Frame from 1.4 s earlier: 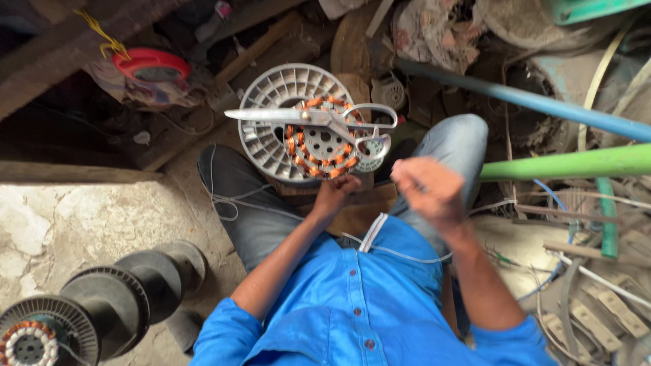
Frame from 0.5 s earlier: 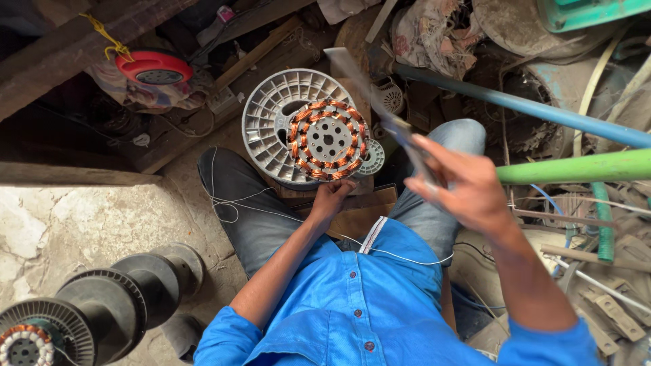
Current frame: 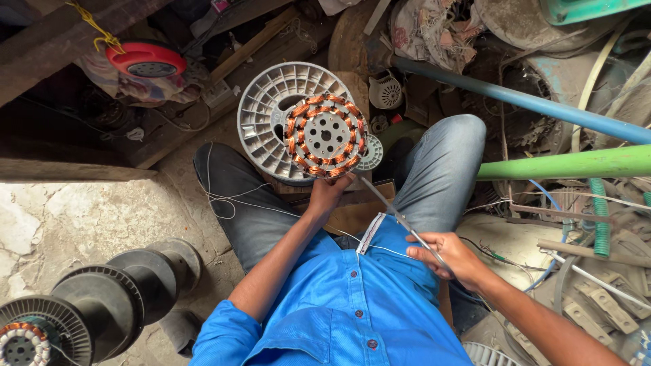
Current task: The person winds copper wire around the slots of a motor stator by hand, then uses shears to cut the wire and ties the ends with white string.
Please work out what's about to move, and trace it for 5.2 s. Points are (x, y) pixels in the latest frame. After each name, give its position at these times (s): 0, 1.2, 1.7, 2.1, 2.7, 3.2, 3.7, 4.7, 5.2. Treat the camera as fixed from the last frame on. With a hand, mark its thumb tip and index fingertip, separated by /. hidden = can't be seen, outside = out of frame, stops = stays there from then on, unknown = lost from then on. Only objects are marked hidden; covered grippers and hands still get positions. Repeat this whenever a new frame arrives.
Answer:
large metal shears: (401, 220) (429, 150) hidden hidden hidden hidden hidden hidden hidden
short piece of copper wire: hidden hidden hidden hidden (355, 207) (361, 200) (366, 213) stops
left hand: (351, 177)/(352, 180) (349, 183)/(354, 184) (340, 217)/(348, 215) (341, 212)/(349, 210) (350, 216)/(358, 213) (332, 211)/(341, 206) (331, 243)/(330, 252) (363, 232)/(366, 226) (358, 228)/(362, 222)
right hand: (411, 252)/(407, 242) (425, 199)/(432, 189) (373, 123)/(357, 101) (366, 126)/(361, 118) (359, 218)/(358, 201) (395, 195)/(395, 196) (418, 186)/(412, 184) (384, 218)/(387, 214) (381, 216)/(384, 211)

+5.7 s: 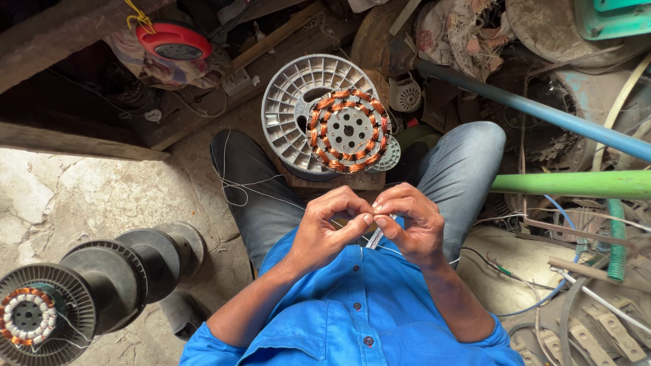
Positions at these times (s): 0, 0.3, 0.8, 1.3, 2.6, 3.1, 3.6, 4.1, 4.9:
right hand: (377, 219)/(380, 211) (378, 218)/(383, 210) (374, 217)/(383, 210) (377, 214)/(381, 209) (367, 214)/(373, 209) (371, 218)/(377, 215) (378, 226)/(381, 226) (372, 223)/(378, 219) (370, 222)/(368, 226)

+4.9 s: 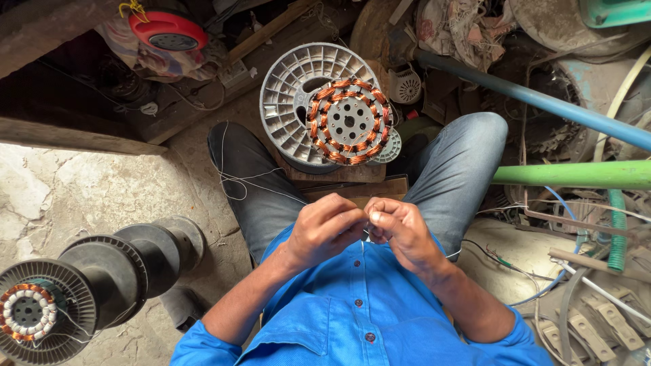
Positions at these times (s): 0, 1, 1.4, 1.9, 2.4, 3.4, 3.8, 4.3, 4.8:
right hand: (371, 217)/(369, 221) (375, 223)/(372, 227) (373, 216)/(377, 214) (384, 222)/(383, 223) (374, 219)/(384, 212) (369, 220)/(374, 214) (372, 220)/(377, 217) (370, 221)/(379, 212) (370, 222)/(373, 221)

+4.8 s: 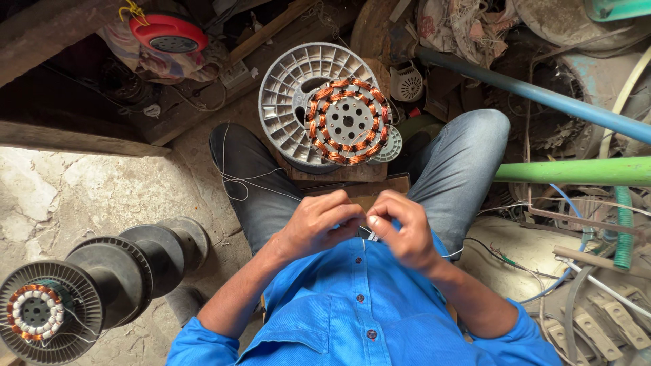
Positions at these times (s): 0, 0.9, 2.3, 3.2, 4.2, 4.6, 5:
right hand: (369, 220)/(372, 219) (371, 214)/(371, 220) (367, 219)/(373, 215) (372, 214)/(376, 210) (367, 213)/(365, 211) (361, 207)/(367, 202) (367, 212)/(367, 215)

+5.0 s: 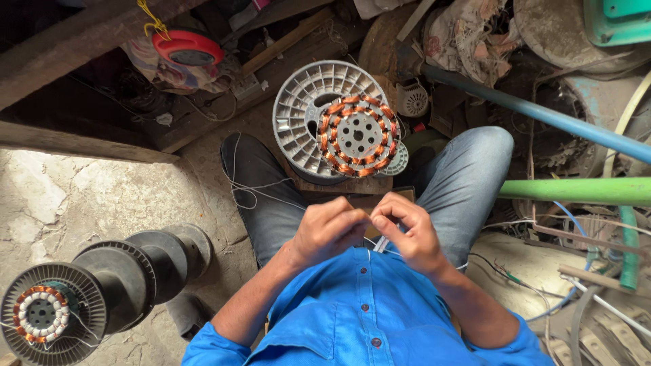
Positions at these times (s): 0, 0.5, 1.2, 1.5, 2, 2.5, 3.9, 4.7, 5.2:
right hand: (375, 221)/(375, 223) (372, 219)/(375, 216) (368, 217)/(381, 209) (374, 215)/(379, 211) (376, 220)/(376, 212) (381, 214)/(378, 222) (371, 219)/(372, 209) (368, 215)/(375, 210) (375, 226)/(374, 223)

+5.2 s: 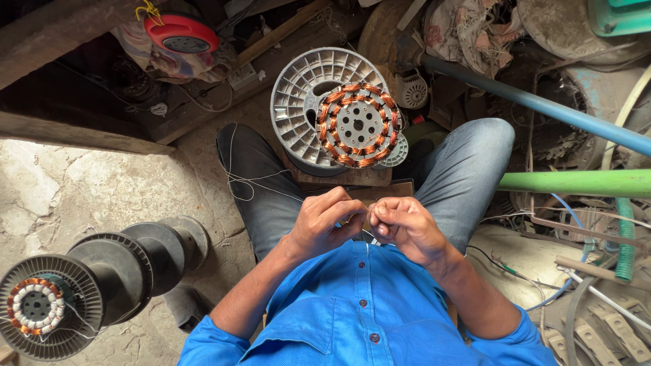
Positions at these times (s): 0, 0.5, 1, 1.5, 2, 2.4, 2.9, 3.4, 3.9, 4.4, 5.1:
large metal shears: hidden hidden hidden hidden hidden hidden hidden hidden (403, 203) (389, 205) (451, 123)
short piece of copper wire: (368, 209) (368, 208) (368, 208) (375, 202) (373, 206) (362, 193) (354, 188) (346, 187) (348, 168) (351, 172) hidden
left hand: (361, 216)/(362, 207) (359, 212)/(360, 203) (358, 213)/(357, 204) (365, 207)/(366, 198) (362, 208)/(365, 200) (354, 199)/(355, 194) (346, 192)/(346, 188) (338, 191)/(339, 191) (340, 174)/(339, 172) (351, 181)/(354, 176) (345, 194)/(348, 194)
right hand: (375, 220)/(373, 217) (373, 208)/(380, 206) (373, 215)/(382, 203) (387, 205)/(385, 210) (417, 175)/(418, 181) (399, 116)/(390, 97) (390, 123)/(391, 109) (413, 111)/(419, 88) (389, 244)/(414, 197) (376, 244)/(393, 199) (430, 168)/(456, 128)

